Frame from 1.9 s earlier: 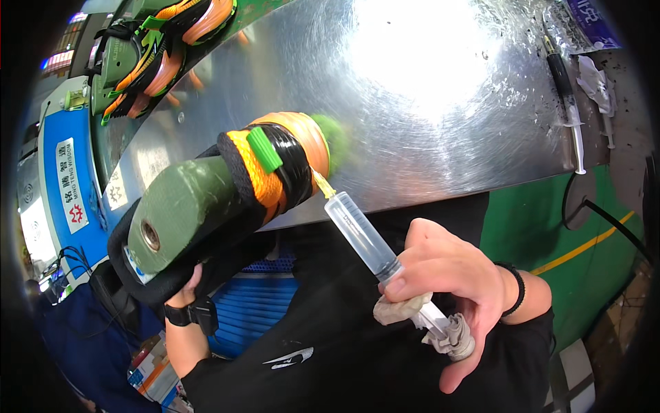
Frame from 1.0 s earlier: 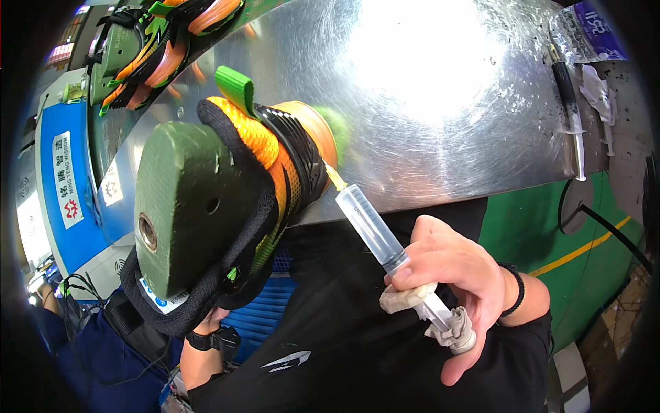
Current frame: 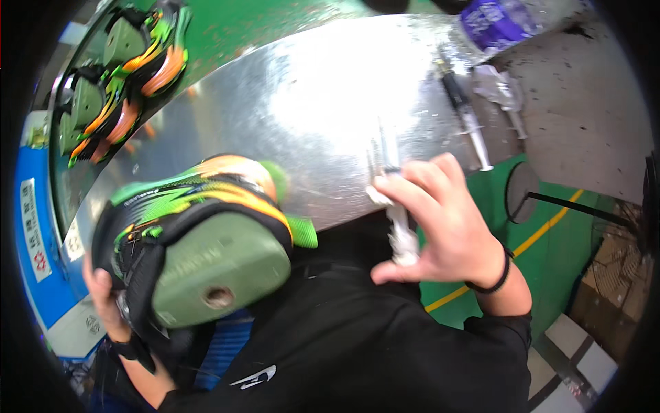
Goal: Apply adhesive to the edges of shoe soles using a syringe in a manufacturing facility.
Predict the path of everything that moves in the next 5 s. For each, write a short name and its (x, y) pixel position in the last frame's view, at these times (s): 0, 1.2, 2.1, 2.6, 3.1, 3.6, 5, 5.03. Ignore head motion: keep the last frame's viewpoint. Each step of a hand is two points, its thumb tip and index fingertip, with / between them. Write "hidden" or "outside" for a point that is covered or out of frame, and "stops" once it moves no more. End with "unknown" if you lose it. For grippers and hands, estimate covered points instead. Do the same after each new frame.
clear syringe with cloth-wrapped plunger: (393, 186) (376, 160) stops
syringe filled with black adhesive: (464, 112) (481, 177) (500, 272) (98, 351) (89, 315) (89, 310) (180, 279) (181, 279)
black, green and orange sneaker on a last: (196, 243) hidden (172, 202) (115, 241) (115, 260) (106, 255) (135, 217) (135, 217)
right hand: (385, 273)/(383, 189) (488, 244)/(478, 194) (561, 410)/(550, 328) unknown

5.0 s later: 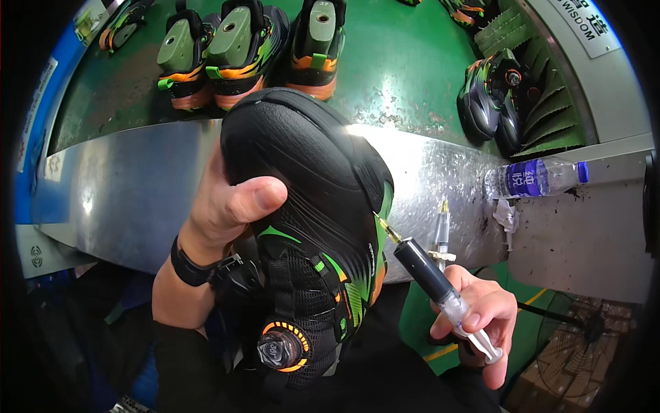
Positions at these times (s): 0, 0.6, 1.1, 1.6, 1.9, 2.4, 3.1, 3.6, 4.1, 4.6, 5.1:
syringe filled with black adhesive: (439, 289) (513, 275) (482, 265) (458, 313) (407, 299) (395, 291) (384, 320) (378, 324) (398, 361) (416, 380) (426, 389)
black, green and orange sneaker on a last: (315, 227) (341, 257) (323, 245) (277, 252) (272, 250) (274, 250) (270, 249) (276, 248) (286, 256) (315, 284) (324, 285)
left hand: (279, 190)/(292, 117) (208, 156)/(231, 127) (242, 336)/(259, 287) (244, 364)/(266, 323) (241, 367)/(269, 334) (253, 371)/(271, 332) (250, 370)/(262, 354) (261, 370)/(278, 337) (286, 373)/(308, 341) (320, 365)/(343, 342) (331, 358)/(356, 331)
right hand: (495, 390)/(470, 328) (514, 372)/(517, 300) (473, 314)/(479, 270) (474, 394)/(472, 341) (444, 394)/(425, 335) (427, 386)/(408, 324) (412, 405)/(393, 356) (408, 412)/(390, 358) outside/(419, 388) outside/(434, 407) outside

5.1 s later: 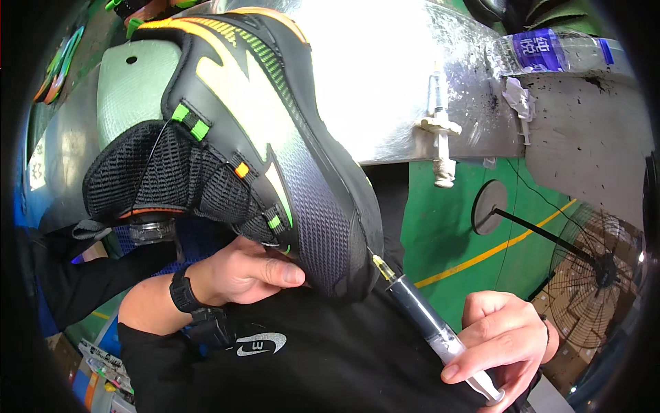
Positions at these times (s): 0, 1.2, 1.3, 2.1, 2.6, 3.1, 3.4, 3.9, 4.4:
syringe filled with black adhesive: (431, 328) (421, 280) (428, 291) (494, 172) (497, 164) (496, 176) (486, 137) (517, 104) hidden
black, green and orange sneaker on a last: (242, 150) (330, 105) (299, 116) outside outside outside outside outside outside
black, green and orange sneaker on a last: outside outside outside outside outside outside (339, 19) (323, 42) (323, 42)
left hand: (291, 277)/(329, 235) (374, 164)/(437, 177) (378, 168)/(432, 183) outside outside outside (307, 122)/(317, 186) outside/(194, 22) outside/(234, 1)
right hand: outside/(453, 374) (392, 328)/(403, 314) (400, 337)/(412, 327) (439, 239)/(483, 193) (453, 224)/(489, 183) (453, 225)/(491, 186) (454, 195)/(481, 154) (491, 147)/(520, 86) outside

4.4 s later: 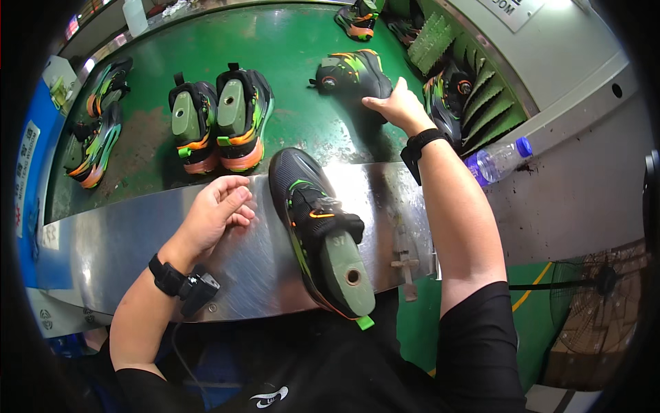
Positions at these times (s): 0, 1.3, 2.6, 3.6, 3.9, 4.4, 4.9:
syringe filled with black adhesive: hidden (449, 250) (452, 280) (374, 296) (388, 289) (385, 291) (385, 294)
black, green and orange sneaker on a last: (354, 81) (407, 90) stops
black, green and orange sneaker on a last: (320, 232) (310, 239) (280, 266) (285, 284) (274, 274) (270, 269) (265, 259)
left hand: (246, 187)/(249, 183) (270, 149)/(279, 162) (247, 223)/(259, 169) (266, 311)/(256, 210) (250, 289)/(252, 194) (242, 259)/(239, 179) (231, 238)/(238, 179)
right hand: (367, 102)/(403, 81) (444, 288)/(454, 251) (519, 355)/(484, 298) (500, 400)/(420, 336) (510, 373)/(424, 328) (478, 373)/(413, 326) (469, 367)/(412, 323)

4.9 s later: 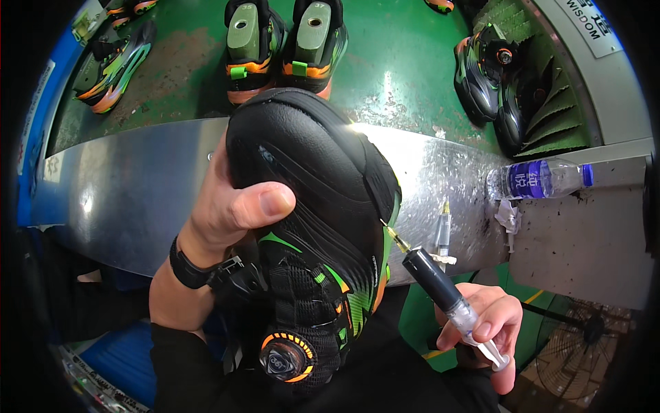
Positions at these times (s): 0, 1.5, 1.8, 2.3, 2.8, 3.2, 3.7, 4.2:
syringe filled with black adhesive: (447, 297) (484, 274) (477, 302) (421, 280) (408, 273) (406, 284) (395, 312) (391, 351)
black, green and orange sneaker on a last: (318, 229) (271, 239) (262, 251) (268, 258) (270, 257) (268, 255) (270, 246) (274, 252)
left hand: (281, 196)/(296, 115) (247, 360)/(271, 314) (248, 370)/(275, 332) (246, 375)/(262, 353) (257, 383)/(273, 353) (252, 374)/(267, 358) (263, 375)/(278, 346) (285, 377)/(302, 346)
right hand: (504, 389)/(474, 339) (472, 316)/(482, 273) (478, 387)/(487, 328) (456, 382)/(438, 316) (448, 376)/(428, 313) (443, 390)/(422, 326) (426, 412)/(407, 354) outside/(405, 386)

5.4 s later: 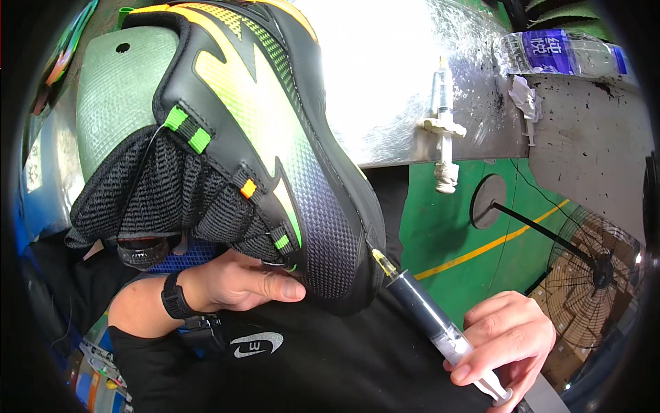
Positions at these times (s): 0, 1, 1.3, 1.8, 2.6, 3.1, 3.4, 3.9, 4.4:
clear syringe with cloth-wrapped plunger: (443, 122) (443, 122) (443, 122) (443, 122) (442, 120) (502, 172) (480, 159) (436, 104) (424, 116)
syringe filled with black adhesive: (433, 325) (444, 308) (429, 296) (508, 196) (504, 111) stops
black, green and orange sneaker on a last: (242, 155) (324, 117) (331, 115) (237, 135) (222, 100) (229, 94) (205, 83) (191, 70) (185, 77)
left hand: (294, 292)/(326, 257) (392, 195)/(435, 185) (389, 181)/(455, 194) (260, 284)/(303, 220) (100, 4)/outside outside (107, 21)/outside (98, 52)/(149, 3) (97, 55)/(146, 3)
right hand: outside/(456, 375) (410, 354)/(421, 337) (399, 334)/(407, 322) (456, 252)/(489, 214) (422, 205)/(445, 113) (536, 322)/(520, 170) (599, 268)/(522, 162) (615, 235)/(493, 75) (594, 288)/(471, 84)

